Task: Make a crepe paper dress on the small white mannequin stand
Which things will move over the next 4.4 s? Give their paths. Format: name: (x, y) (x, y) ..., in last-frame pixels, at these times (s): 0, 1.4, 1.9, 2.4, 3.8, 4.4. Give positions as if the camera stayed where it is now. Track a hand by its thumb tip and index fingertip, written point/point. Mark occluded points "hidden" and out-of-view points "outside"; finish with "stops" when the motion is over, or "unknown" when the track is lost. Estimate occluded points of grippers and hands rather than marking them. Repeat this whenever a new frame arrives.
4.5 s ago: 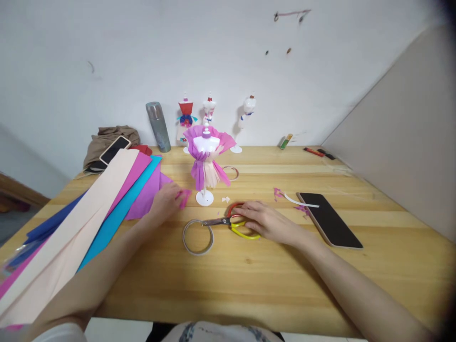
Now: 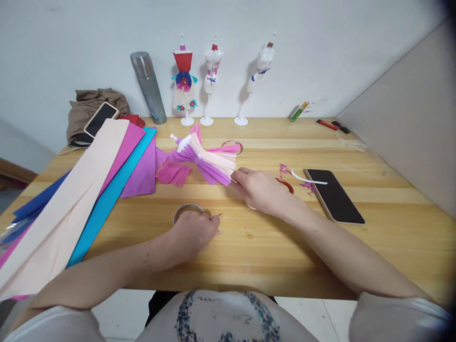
small white mannequin with purple and cream paper dress: (207, 161) (198, 181) stops
roll of white tape: (188, 213) (193, 205) (197, 216) (214, 231) (223, 209) (233, 232)
left hand: (213, 226)/(210, 224) (218, 220)/(208, 218) (199, 232)/(192, 235) (199, 247)/(190, 246) (212, 228)/(201, 240) (213, 253)/(201, 272)
right hand: (235, 183)/(231, 182) (228, 190)/(222, 184) (223, 210)/(217, 214) (237, 227)/(234, 231) (246, 198)/(243, 198) (248, 228)/(248, 209)

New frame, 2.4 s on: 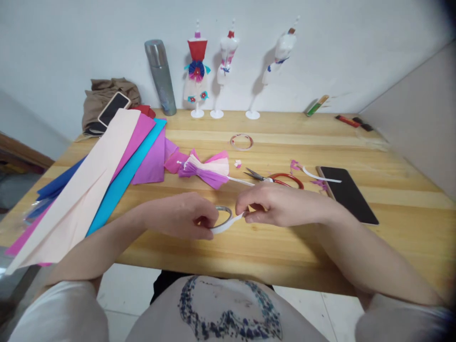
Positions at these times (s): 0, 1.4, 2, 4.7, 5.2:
roll of white tape: (220, 219) (230, 198) (239, 220) (202, 130) (202, 130)
turquoise crepe paper strip: (126, 175) (126, 175) (126, 175) hidden (172, 56)
left hand: (206, 232)/(197, 230) (220, 215)/(209, 225) (220, 237)/(208, 253) unknown
right hand: (244, 217)/(240, 220) (255, 188)/(252, 188) (256, 215)/(257, 198) (235, 136)/(223, 133) (227, 152)/(210, 119)

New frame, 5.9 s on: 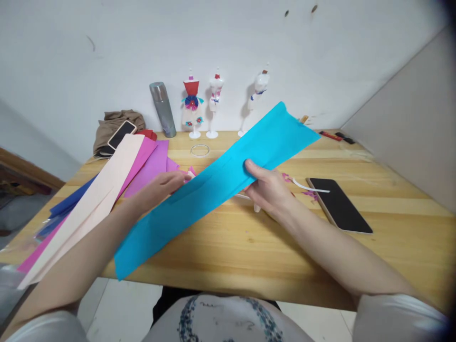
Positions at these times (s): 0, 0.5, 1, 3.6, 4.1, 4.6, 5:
small white mannequin with purple and cream paper dress: (191, 174) (191, 174) (207, 185) (182, 162) stops
turquoise crepe paper strip: (214, 188) (212, 213) (208, 239) (218, 218) (166, 195) (154, 196) (156, 195)
scissors with red and yellow handles: (264, 199) (264, 199) (264, 199) (265, 195) (265, 196) (250, 186) (253, 186)
left hand: (191, 176)/(195, 183) (164, 217)/(168, 216) (178, 216)/(174, 215) (190, 205)/(196, 209) (158, 178)/(166, 184) (211, 195)/(208, 195) (217, 194)/(213, 194)
right hand: (239, 159)/(236, 156) (359, 168)/(277, 176) (239, 196)/(244, 202) (266, 197)/(256, 189) (267, 200)/(257, 191) (247, 191)/(242, 179) (246, 193)/(245, 183)

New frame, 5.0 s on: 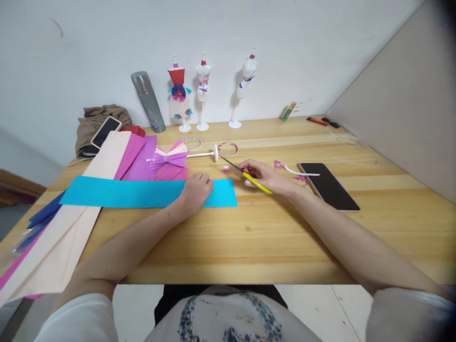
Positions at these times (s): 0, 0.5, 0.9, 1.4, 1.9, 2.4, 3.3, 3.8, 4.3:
scissors with red and yellow handles: (247, 176) (261, 180) (264, 188) (259, 189) stops
right hand: (240, 183)/(239, 174) (255, 191)/(250, 179) (258, 197)/(256, 187) (251, 200)/(251, 190) unknown

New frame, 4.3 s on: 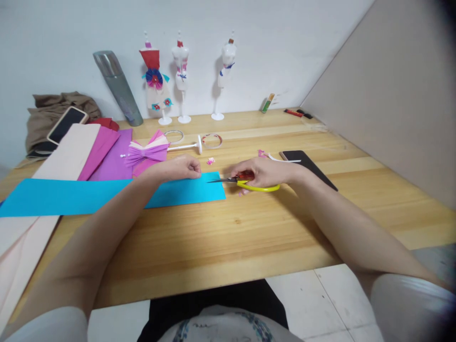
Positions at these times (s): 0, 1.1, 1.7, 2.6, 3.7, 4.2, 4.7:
scissors with red and yellow handles: (242, 181) (233, 178) (233, 179) (234, 178) (234, 178) stops
right hand: (238, 193)/(235, 185) (228, 194)/(226, 184) (229, 193)/(227, 184) (231, 193)/(229, 183) (230, 191)/(230, 186) (231, 192)/(228, 183) (228, 194)/(220, 186)

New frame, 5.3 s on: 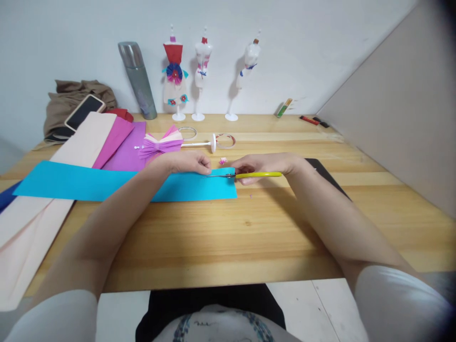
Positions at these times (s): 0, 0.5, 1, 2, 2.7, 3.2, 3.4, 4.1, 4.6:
scissors with red and yellow handles: (243, 175) (242, 174) (241, 175) (241, 176) (239, 175) (244, 174) (246, 175) (239, 174) (233, 172)
right hand: (241, 188)/(235, 186) (240, 184)/(238, 184) (238, 188)/(248, 179) (242, 190)/(243, 182) (238, 187)/(235, 185) (241, 189)/(241, 185) (242, 189)/(239, 185) unknown

